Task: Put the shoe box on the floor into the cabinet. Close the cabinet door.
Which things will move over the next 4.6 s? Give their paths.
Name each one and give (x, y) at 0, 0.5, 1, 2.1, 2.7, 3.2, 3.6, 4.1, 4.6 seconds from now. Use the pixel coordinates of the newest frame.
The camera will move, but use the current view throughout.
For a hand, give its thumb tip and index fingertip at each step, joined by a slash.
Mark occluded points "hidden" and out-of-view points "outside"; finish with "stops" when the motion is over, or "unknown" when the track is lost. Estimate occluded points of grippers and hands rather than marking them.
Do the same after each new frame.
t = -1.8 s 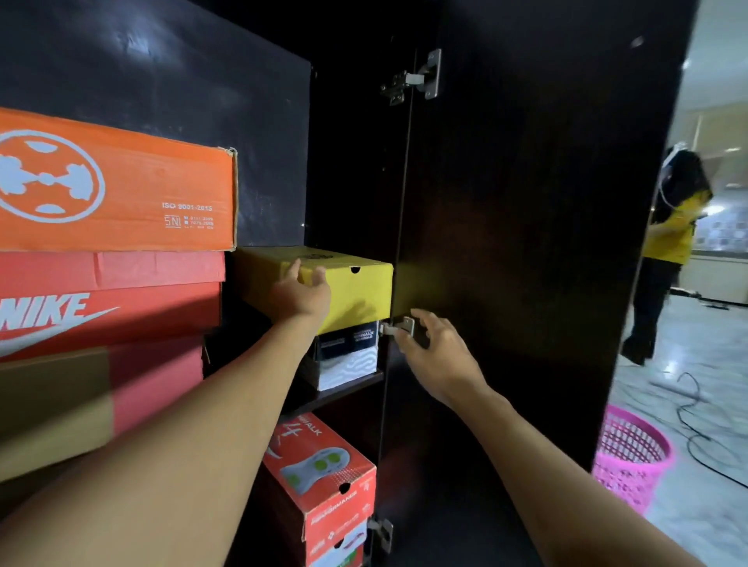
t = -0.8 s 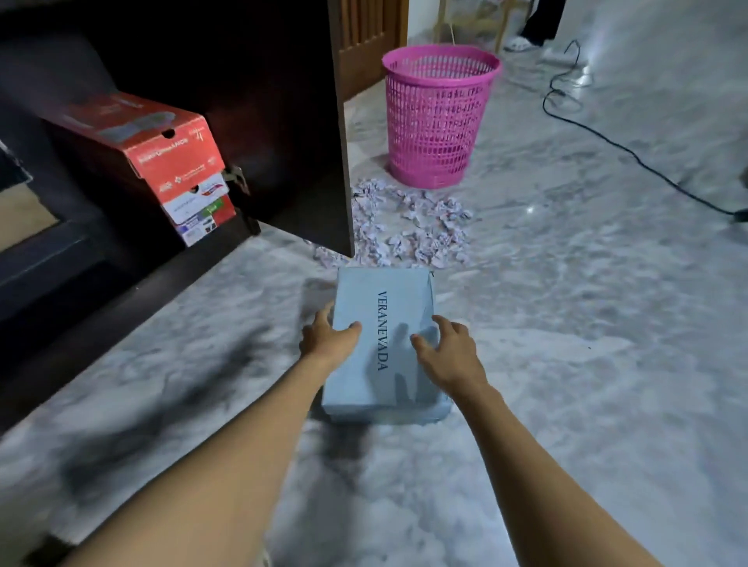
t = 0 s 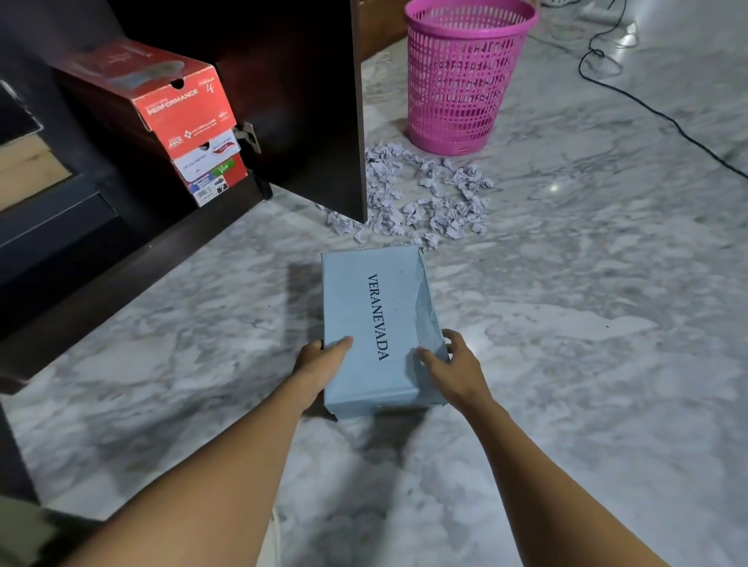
light blue shoe box: (380, 327) (318, 256) outside hidden outside hidden hidden hidden hidden
dark brown cabinet door: (298, 88) (298, 88) (298, 88) (298, 88) (298, 88) (298, 88) outside hidden hidden
left hand: (351, 339)/(346, 350) (290, 275)/(283, 286) (141, 47)/(148, 67) unknown
right hand: (420, 347)/(438, 330) (361, 284)/(378, 255) (279, 134)/(291, 9) outside outside outside outside unknown

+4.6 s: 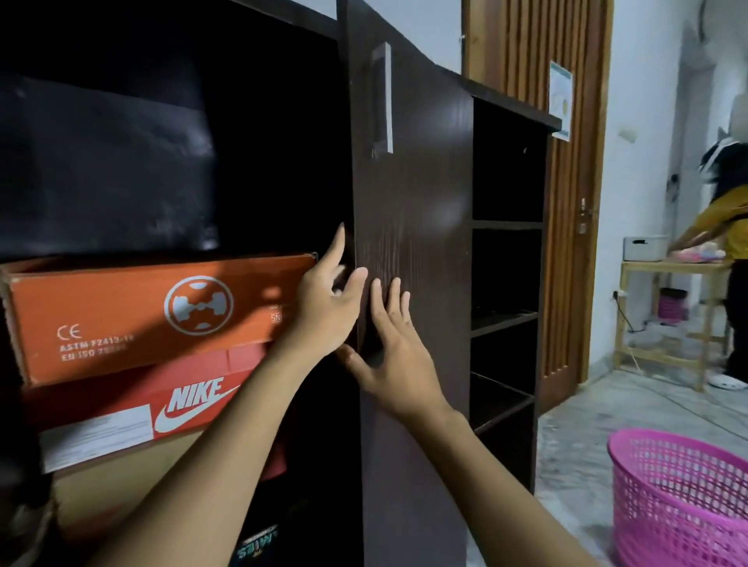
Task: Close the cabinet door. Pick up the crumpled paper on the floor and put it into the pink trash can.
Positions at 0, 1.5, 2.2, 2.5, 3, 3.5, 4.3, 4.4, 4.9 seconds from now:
dark brown cabinet door: (415, 316) (583, 374) stops
dark brown cabinet door: outside outside outside (76, 498) (212, 423) (165, 367) (213, 414) stops
left hand: (361, 268)/(338, 222) (225, 288)/(232, 282) unknown
right hand: (337, 343)/(378, 275) (222, 343)/(222, 305) outside outside/(181, 486) (337, 453)/(361, 363) (311, 394)/(319, 339) (464, 444)/(464, 410) (493, 463)/(493, 431) outside

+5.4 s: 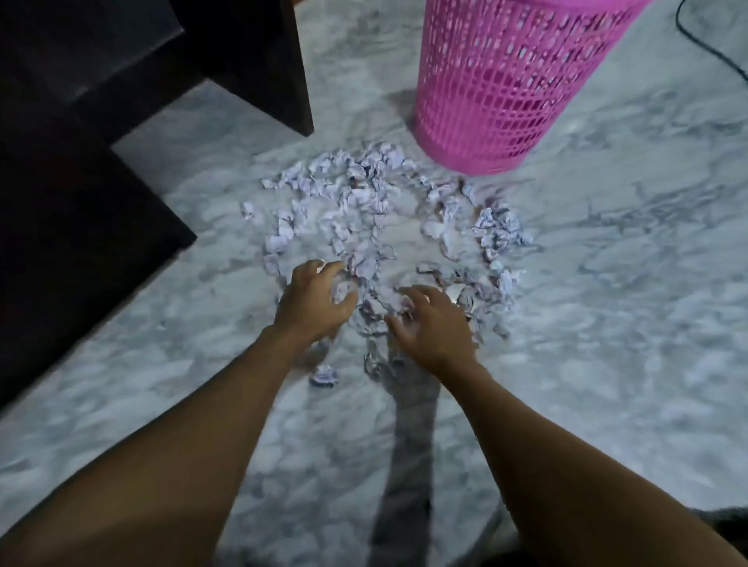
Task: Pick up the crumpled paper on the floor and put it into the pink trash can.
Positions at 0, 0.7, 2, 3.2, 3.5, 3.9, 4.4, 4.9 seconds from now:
handful of crumpled white paper: (339, 304) (339, 304) (333, 306) (325, 292) (314, 283) (270, 264) (275, 257) (280, 253)
handful of crumpled white paper: (392, 321) (393, 341) (372, 327) (387, 295) (393, 281) (348, 263) stops
left hand: (356, 291)/(343, 270) (365, 378)/(347, 315) (347, 316)/(355, 302) (345, 305)/(339, 303) (332, 291)/(331, 295) (295, 274)/(291, 272) (299, 271)/(290, 254) (314, 262)/(299, 263)
right hand: (387, 318)/(403, 294) (386, 345)/(391, 330) (359, 331)/(372, 307) (379, 299)/(386, 284) (386, 289)/(389, 270) (337, 269)/(340, 250) stops

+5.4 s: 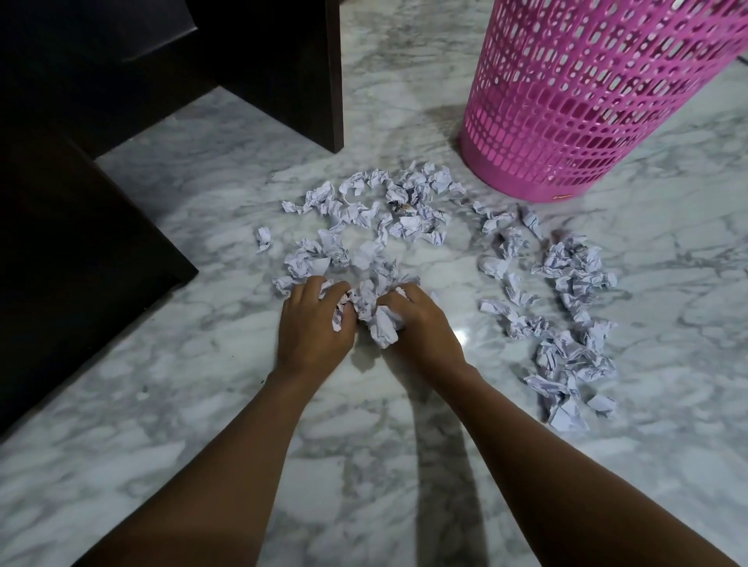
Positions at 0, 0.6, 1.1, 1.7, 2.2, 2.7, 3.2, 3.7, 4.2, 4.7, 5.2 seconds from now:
handful of crumpled white paper: (335, 306) (340, 311) (333, 312) (403, 175) outside outside hidden hidden hidden hidden hidden
handful of crumpled white paper: (386, 320) (376, 267) (374, 293) (517, 134) outside outside hidden hidden hidden hidden hidden
handful of crumpled white paper: hidden hidden hidden hidden hidden hidden hidden hidden (531, 327) (532, 315) (519, 308)
handful of crumpled white paper: (570, 367) (570, 367) (570, 367) (570, 367) (570, 367) (570, 367) (570, 367) (570, 367) (571, 369) (558, 353) (544, 336)
left hand: (343, 308)/(343, 288) (355, 303)/(340, 298) (344, 312)/(337, 309) (423, 174)/(407, 197) outside outside outside (678, 56)/outside (521, 309)/(497, 259) (527, 335)/(520, 282) (516, 324)/(512, 310)
right hand: (380, 324)/(382, 317) (361, 290)/(367, 256) (370, 301)/(372, 284) (473, 163)/(488, 144) outside outside outside (738, 75)/(737, 53) (539, 389)/(575, 341) (527, 368)/(581, 305) (535, 340)/(549, 322)

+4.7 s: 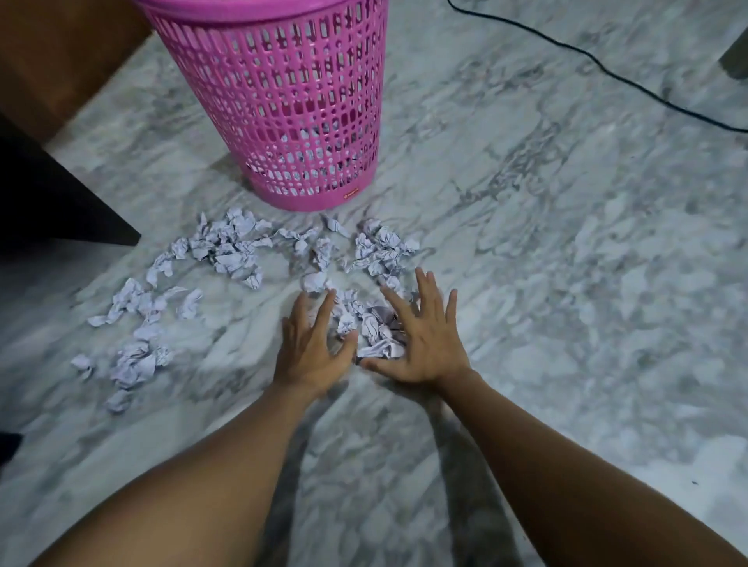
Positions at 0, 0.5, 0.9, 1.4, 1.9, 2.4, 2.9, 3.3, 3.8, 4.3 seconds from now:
handful of crumpled white paper: (346, 313) (340, 310) (343, 304) (345, 272) (340, 267) (335, 267) (335, 262) (338, 258) (345, 265) (373, 258)
handful of crumpled white paper: (381, 333) (372, 321) (368, 321) (395, 245) (367, 237) (368, 264) (362, 269) (368, 258) (406, 231) (423, 226)
left hand: (356, 330)/(332, 287) (346, 323)/(346, 310) (335, 330)/(342, 301) (325, 276)/(333, 248) (360, 281)/(335, 258) (349, 277)/(334, 254) (337, 273)/(333, 248) (337, 276)/(330, 247) (339, 280)/(341, 268) (404, 271)/(370, 247)
right hand: (362, 359)/(385, 283) (367, 328)/(373, 307) (365, 328)/(361, 313) (390, 254)/(389, 229) (366, 240)/(362, 231) (359, 285)/(354, 241) (356, 282)/(352, 259) (345, 264)/(350, 249) (386, 242)/(387, 226) (403, 236)/(404, 224)

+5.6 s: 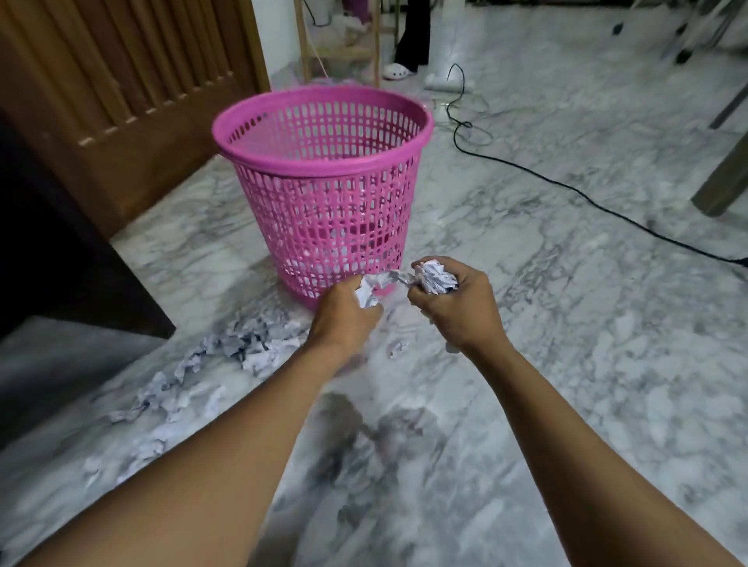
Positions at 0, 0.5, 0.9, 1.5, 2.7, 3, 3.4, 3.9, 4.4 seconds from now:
handful of crumpled white paper: (370, 290) outside (285, 65) hidden hidden hidden hidden hidden hidden
handful of crumpled white paper: (436, 277) outside (335, 46) hidden hidden hidden hidden hidden hidden
handful of crumpled white paper: (269, 354) (269, 354) (269, 354) (269, 354) (279, 354) (290, 359) (294, 365) (287, 371) (232, 382)
handful of crumpled white paper: (397, 347) (397, 347) (397, 347) (397, 347) (366, 315) (355, 324) (325, 326) (326, 333) (293, 343)
left hand: (378, 301)/(381, 289) outside (300, 79)/(299, 80) (288, 153)/(280, 159) (309, 357)/(281, 329) (307, 363)/(285, 356) (301, 366)/(288, 364) (303, 361)/(289, 378) (250, 359)/(242, 396)
right hand: (410, 288)/(412, 275) outside (316, 60)/(319, 51) (309, 129)/(318, 122) (362, 313)/(368, 304) (354, 326)/(358, 331) (320, 320)/(326, 317) (333, 337)/(335, 337) (276, 346)/(298, 352)

